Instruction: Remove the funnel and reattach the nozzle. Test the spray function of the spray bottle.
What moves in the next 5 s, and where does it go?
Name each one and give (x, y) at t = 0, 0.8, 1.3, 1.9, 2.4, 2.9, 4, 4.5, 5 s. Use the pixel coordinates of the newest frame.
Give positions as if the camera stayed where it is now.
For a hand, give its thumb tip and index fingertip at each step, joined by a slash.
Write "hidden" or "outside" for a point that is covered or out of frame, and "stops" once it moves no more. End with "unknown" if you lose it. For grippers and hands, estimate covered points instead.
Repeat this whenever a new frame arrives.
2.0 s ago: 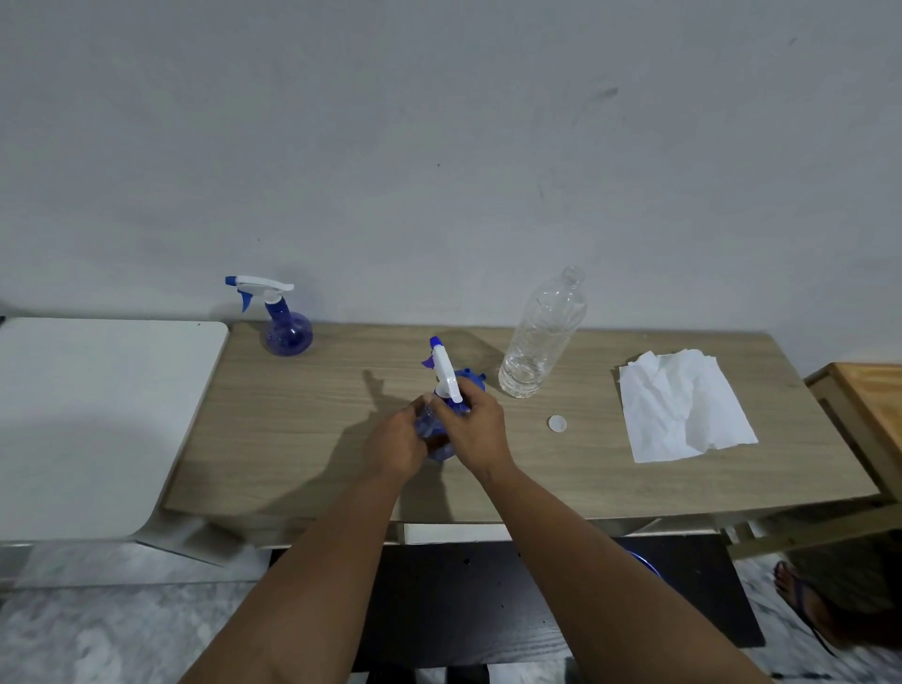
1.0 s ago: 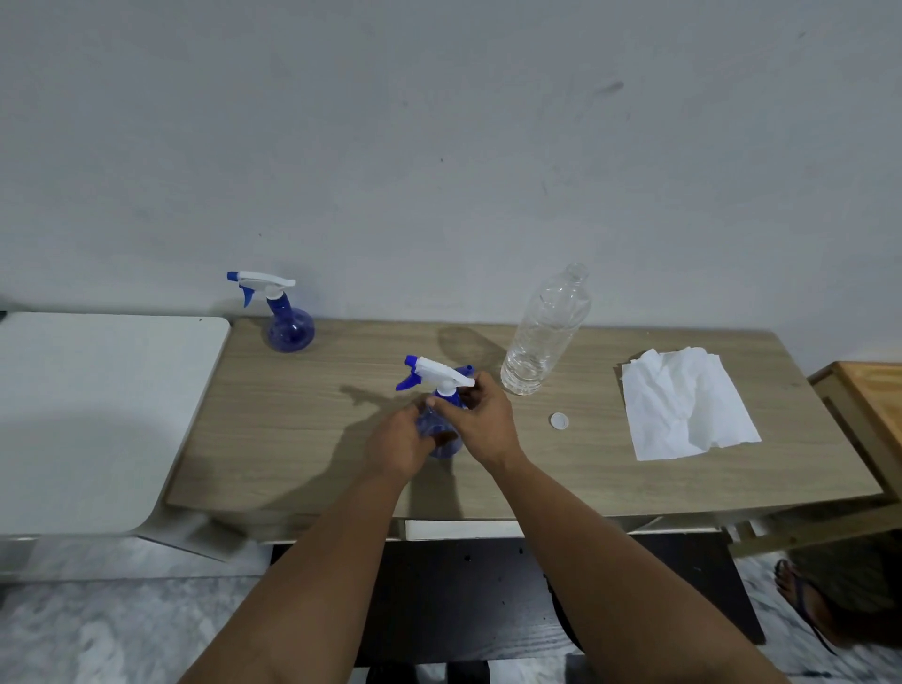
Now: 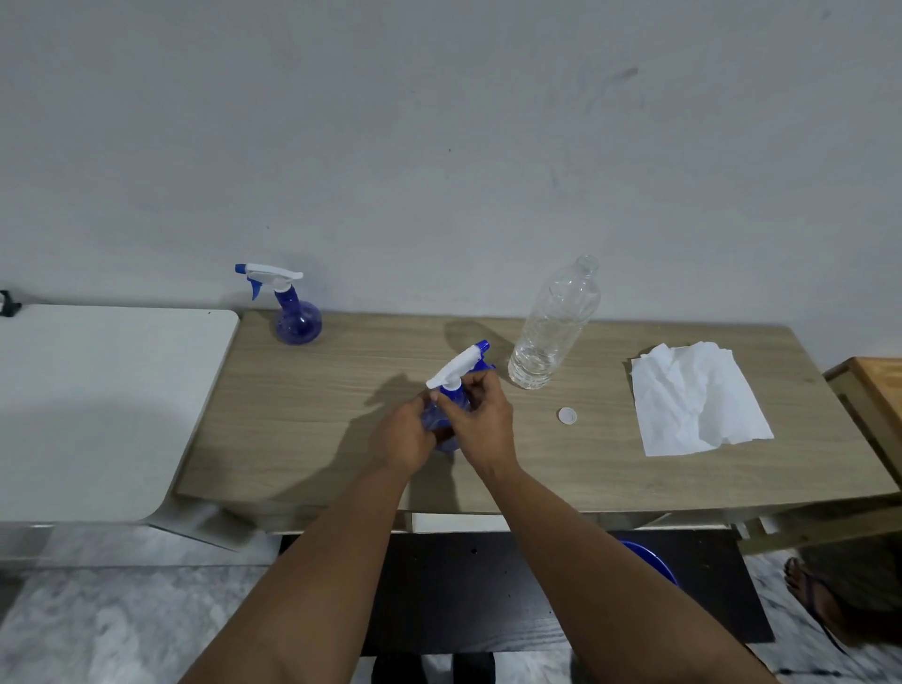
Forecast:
tall blue spray bottle: (441, 422) (442, 422) (441, 421) (440, 421) (439, 421) (439, 428) (412, 530) (403, 543) (392, 564)
white spray nozzle with dark blue trigger: (459, 367) (459, 370) (453, 369) (455, 369) (454, 369) (450, 369) (359, 415) (347, 430) (349, 441)
left hand: (438, 427)/(441, 403) (444, 429)/(441, 402) (447, 420)/(444, 405) (449, 419)/(443, 400) (440, 426)/(439, 398) (454, 436)/(437, 408) (305, 476)/(274, 446) (286, 466)/(252, 441) (283, 466)/(249, 442)
right hand: (435, 396)/(457, 385) (436, 397)/(459, 388) (440, 400)/(452, 376) (445, 403)/(459, 382) (438, 400)/(449, 383) (432, 401)/(456, 374) (365, 436)/(351, 425) (355, 446)/(349, 456) (356, 461)/(356, 468)

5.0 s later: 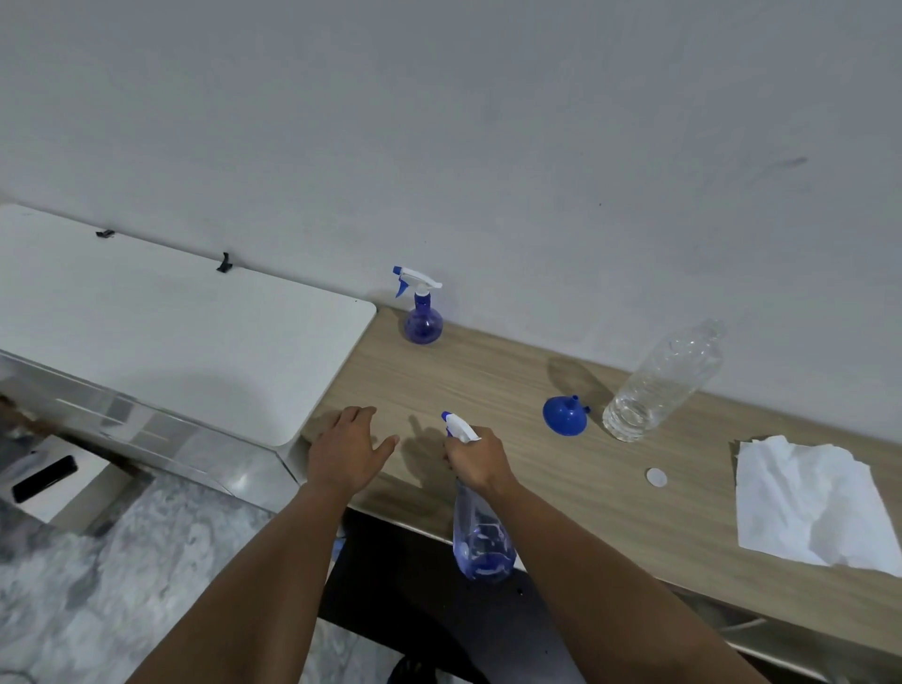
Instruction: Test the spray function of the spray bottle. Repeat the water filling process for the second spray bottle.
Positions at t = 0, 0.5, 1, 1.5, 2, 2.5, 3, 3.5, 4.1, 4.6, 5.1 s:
tall blue spray bottle: (481, 536) (485, 542) (490, 528) (491, 355) (489, 325) stops
white spray nozzle with dark blue trigger: (459, 427) (460, 434) (459, 420) (492, 290) (490, 280) stops
small round purple spray bottle: (423, 323) (423, 323) (423, 323) (423, 323) (423, 323) (423, 323) (423, 321) (438, 346) (536, 435) (551, 474) (549, 468)
white spray nozzle with light blue trigger: (416, 279) (416, 279) (416, 279) (416, 279) (416, 279) (416, 279) (411, 278) (422, 291) (539, 376) (562, 433) (562, 428)
left hand: (395, 435)/(372, 408) (395, 434)/(374, 408) (396, 425)/(374, 401) (491, 371)/(481, 346) (490, 339)/(480, 318) (446, 343)/(431, 322) unknown
right hand: (454, 449)/(453, 455) (458, 453)/(453, 460) (458, 435)/(451, 445) (483, 301)/(493, 309) (486, 292)/(489, 289) (481, 254)/(485, 237) (424, 291)/(424, 280) (427, 303)/(433, 297) (533, 402)/(550, 397) (558, 452)/(573, 446) (562, 455)/(566, 433)

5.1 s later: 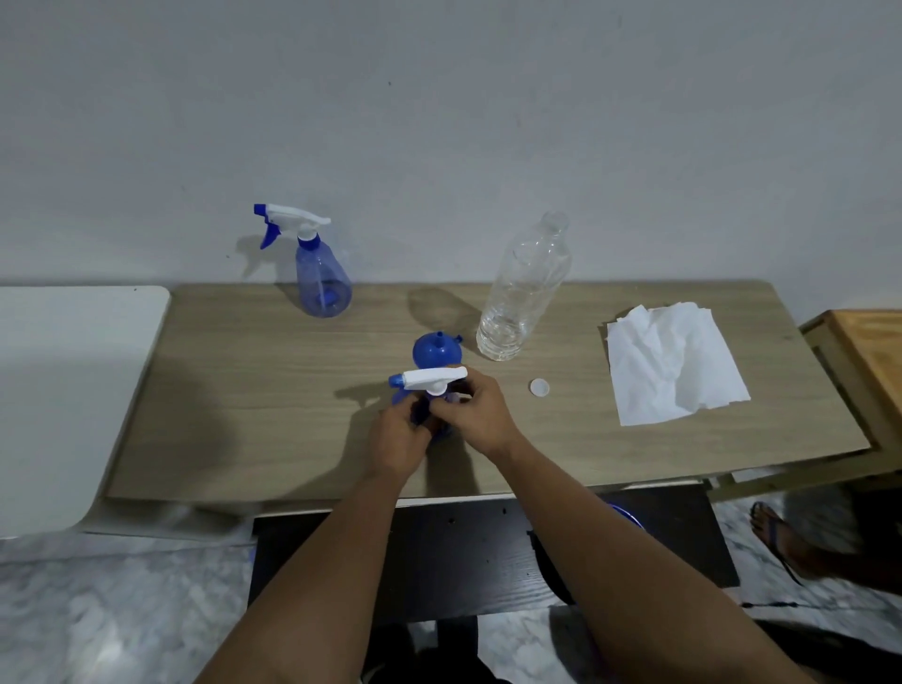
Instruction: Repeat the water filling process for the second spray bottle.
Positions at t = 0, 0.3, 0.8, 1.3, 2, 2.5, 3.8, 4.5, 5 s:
white spray nozzle with light blue trigger: (428, 379) (431, 379) (430, 380) (426, 377) (437, 339) (470, 312) (471, 411) stops
blue plastic funnel: (437, 351) (437, 351) (437, 351) (437, 351) (437, 351) (437, 351) (427, 357) (422, 316) (413, 350)
left hand: (437, 418)/(437, 406) (424, 421)/(428, 418) (425, 421)/(429, 417) (421, 422)/(429, 413) (446, 413)/(443, 404) (429, 420)/(414, 424) (426, 414)/(405, 413) (428, 419)/(411, 420) (429, 420)/(419, 409)
right hand: (436, 409)/(435, 383) (430, 413)/(437, 376) (425, 405)/(436, 372) (421, 402)/(431, 368) (430, 362)/(438, 354) (473, 339)/(490, 329) (444, 371)/(435, 338) (400, 328)/(430, 299) (410, 392)/(428, 328)

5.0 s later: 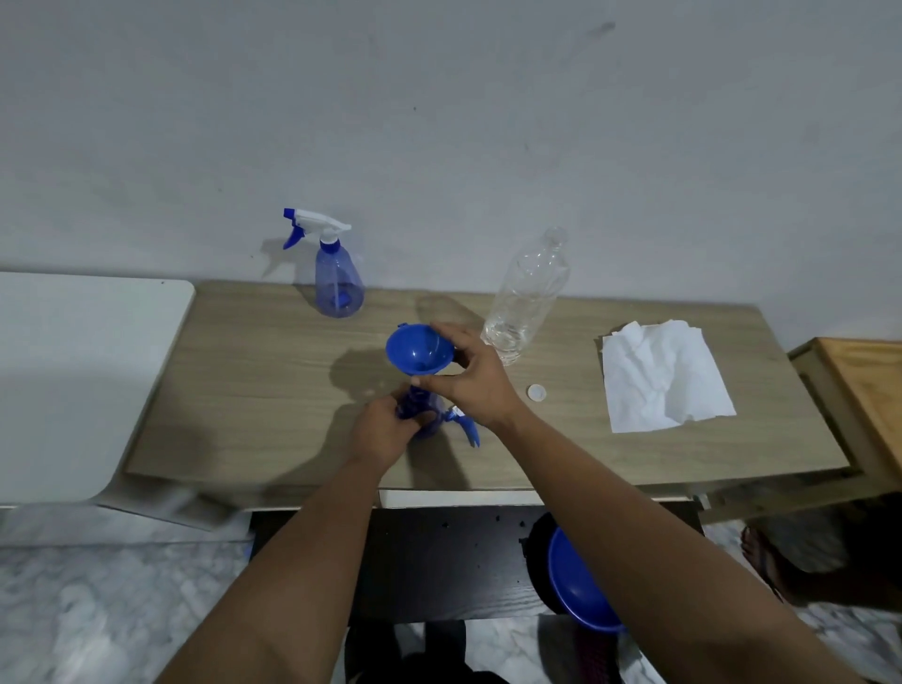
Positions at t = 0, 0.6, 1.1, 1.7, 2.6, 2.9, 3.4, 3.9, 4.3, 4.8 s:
blue plastic funnel: (419, 350) (422, 370) stops
large clear plastic water bottle: (526, 295) (526, 295) (526, 296) (522, 293) (536, 408) (534, 405) (530, 397) stops
left hand: (432, 414)/(422, 404) (426, 411)/(414, 411) (441, 395)/(419, 403) (432, 414)/(417, 414) (427, 410)/(412, 404) stops
right hand: (417, 384)/(435, 327) (439, 399)/(462, 325) (492, 294)/(564, 255) (494, 293)/(539, 240) (508, 424)/(494, 354) (507, 423)/(488, 355) (516, 417)/(489, 352) (518, 416)/(489, 354) stops

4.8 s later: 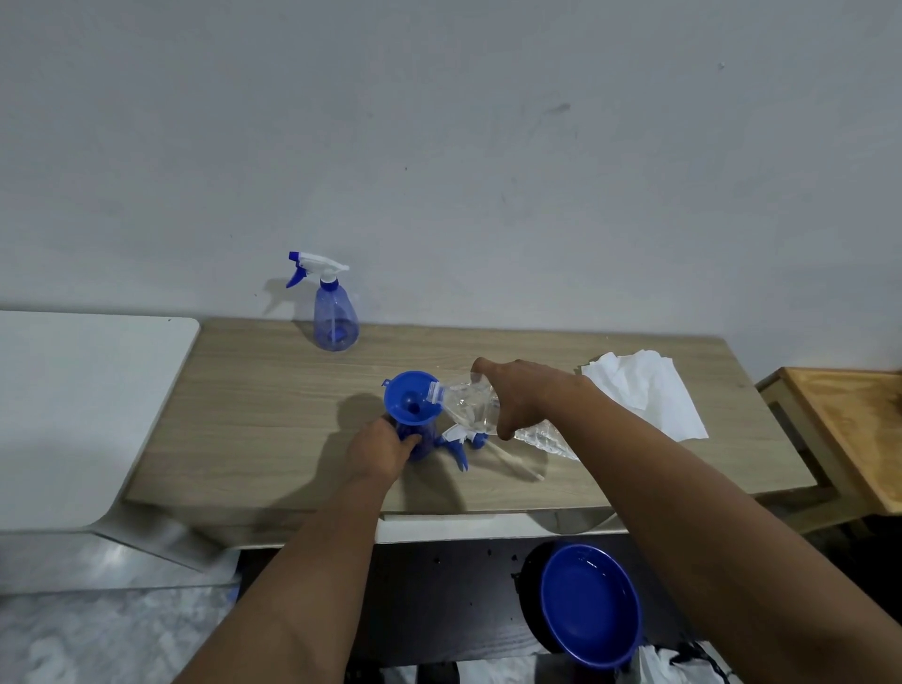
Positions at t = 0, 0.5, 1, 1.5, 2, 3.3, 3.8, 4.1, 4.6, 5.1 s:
small round purple spray bottle: (419, 441) (419, 441) (419, 441) (417, 440) (414, 438) (414, 441) (412, 436) (412, 430) (406, 430) (389, 434)
blue plastic funnel: (413, 398) (413, 398) (413, 398) (413, 398) (413, 398) (413, 398) (400, 387) (418, 374) (414, 355) (408, 378)
large clear plastic water bottle: (513, 415) (513, 414) (513, 413) (512, 424) (499, 336) (487, 323) stops
left hand: (415, 435)/(401, 431) (413, 435)/(401, 428) (412, 434)/(402, 430) (415, 434)/(401, 429) (413, 435)/(400, 431) (410, 438)/(397, 433) (391, 420)/(401, 429) (412, 433)/(409, 411) (405, 433)/(403, 410) (389, 443)/(386, 420)
right hand: (505, 432)/(474, 375) (507, 432)/(477, 376) (504, 434)/(475, 377) (483, 435)/(470, 370) (477, 334)/(513, 287) (422, 368)/(433, 356) (394, 418)/(403, 372) (400, 388)/(409, 352) (390, 362)/(421, 330) (394, 401)/(421, 374)

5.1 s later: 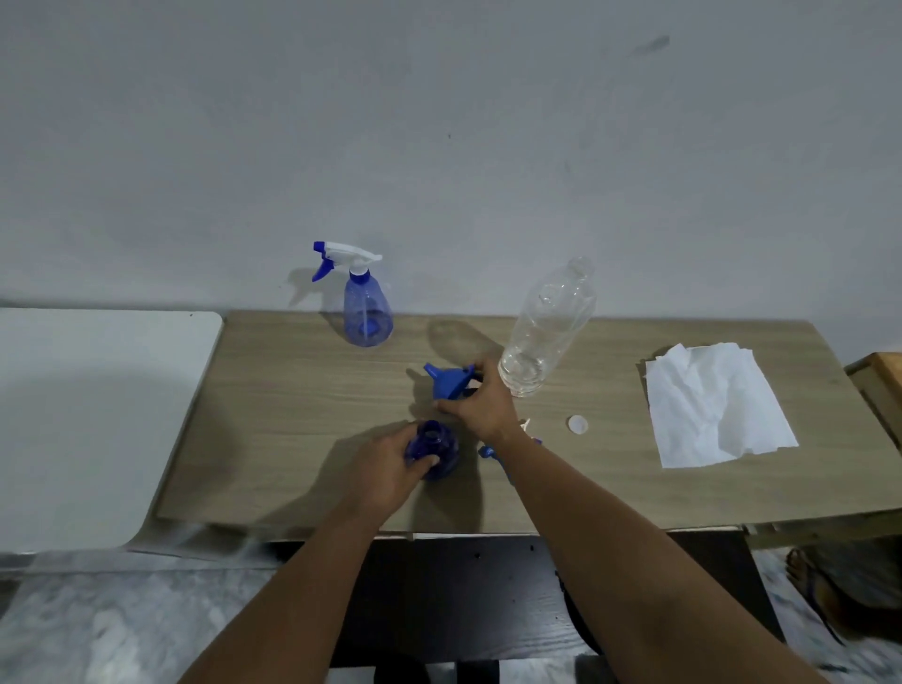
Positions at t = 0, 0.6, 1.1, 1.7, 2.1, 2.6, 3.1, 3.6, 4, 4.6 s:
small round purple spray bottle: (434, 448) (436, 444) (444, 443) (445, 450) (457, 451) (455, 460) stops
white spray nozzle with light blue trigger: (492, 451) (492, 451) (509, 446) (504, 389) (468, 341) (465, 430) (450, 428) (452, 428) (459, 423) (456, 430)
blue plastic funnel: (452, 382) (461, 391) (462, 403) stops
left hand: (434, 458)/(430, 431) (435, 451)/(433, 419) (444, 452)/(440, 420) (449, 456)/(444, 432) (460, 456)/(452, 429) (445, 455)/(449, 442) (445, 458)/(434, 456) (439, 458)/(453, 438) (445, 463)/(455, 438) (444, 457)/(446, 442)
right hand: (438, 410)/(467, 377) (456, 409)/(475, 391) (515, 446)/(527, 433) (503, 404)/(511, 389) (465, 351)/(469, 334) (464, 443)/(462, 415) (452, 439)/(450, 415) (458, 448)/(449, 416) (459, 439)/(446, 424) (458, 451)/(456, 426)

